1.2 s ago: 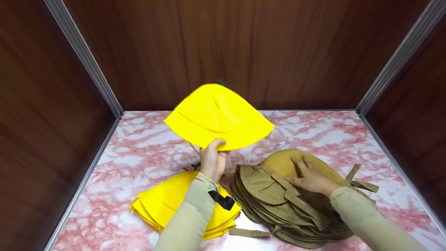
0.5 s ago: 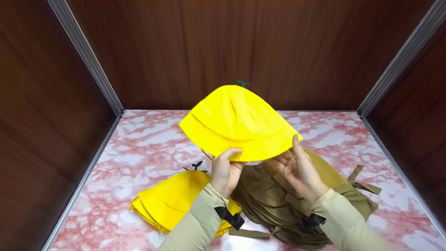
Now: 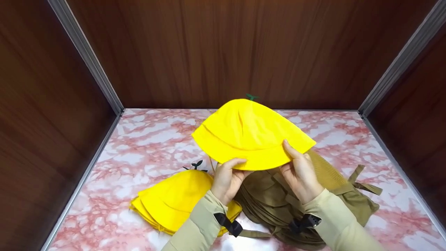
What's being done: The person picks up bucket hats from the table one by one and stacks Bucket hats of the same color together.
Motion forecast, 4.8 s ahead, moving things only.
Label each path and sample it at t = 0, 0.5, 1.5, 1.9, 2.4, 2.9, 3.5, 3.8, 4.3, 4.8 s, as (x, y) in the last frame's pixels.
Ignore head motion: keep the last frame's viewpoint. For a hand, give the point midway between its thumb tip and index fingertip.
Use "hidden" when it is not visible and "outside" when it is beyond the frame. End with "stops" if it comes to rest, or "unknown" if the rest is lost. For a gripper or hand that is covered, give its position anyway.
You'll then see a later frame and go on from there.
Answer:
yellow bucket hat with green sprout: (251, 135) (264, 133) (243, 148) (226, 160) (210, 176) (192, 195) stops
left hand: (248, 151) (237, 154) (205, 143) (188, 158) (165, 173) (150, 186) (152, 186) (180, 181) (202, 196) unknown
right hand: (289, 135) (291, 132) (282, 146) (266, 157) (250, 173) (235, 193) (234, 192) (221, 192) (210, 216) unknown

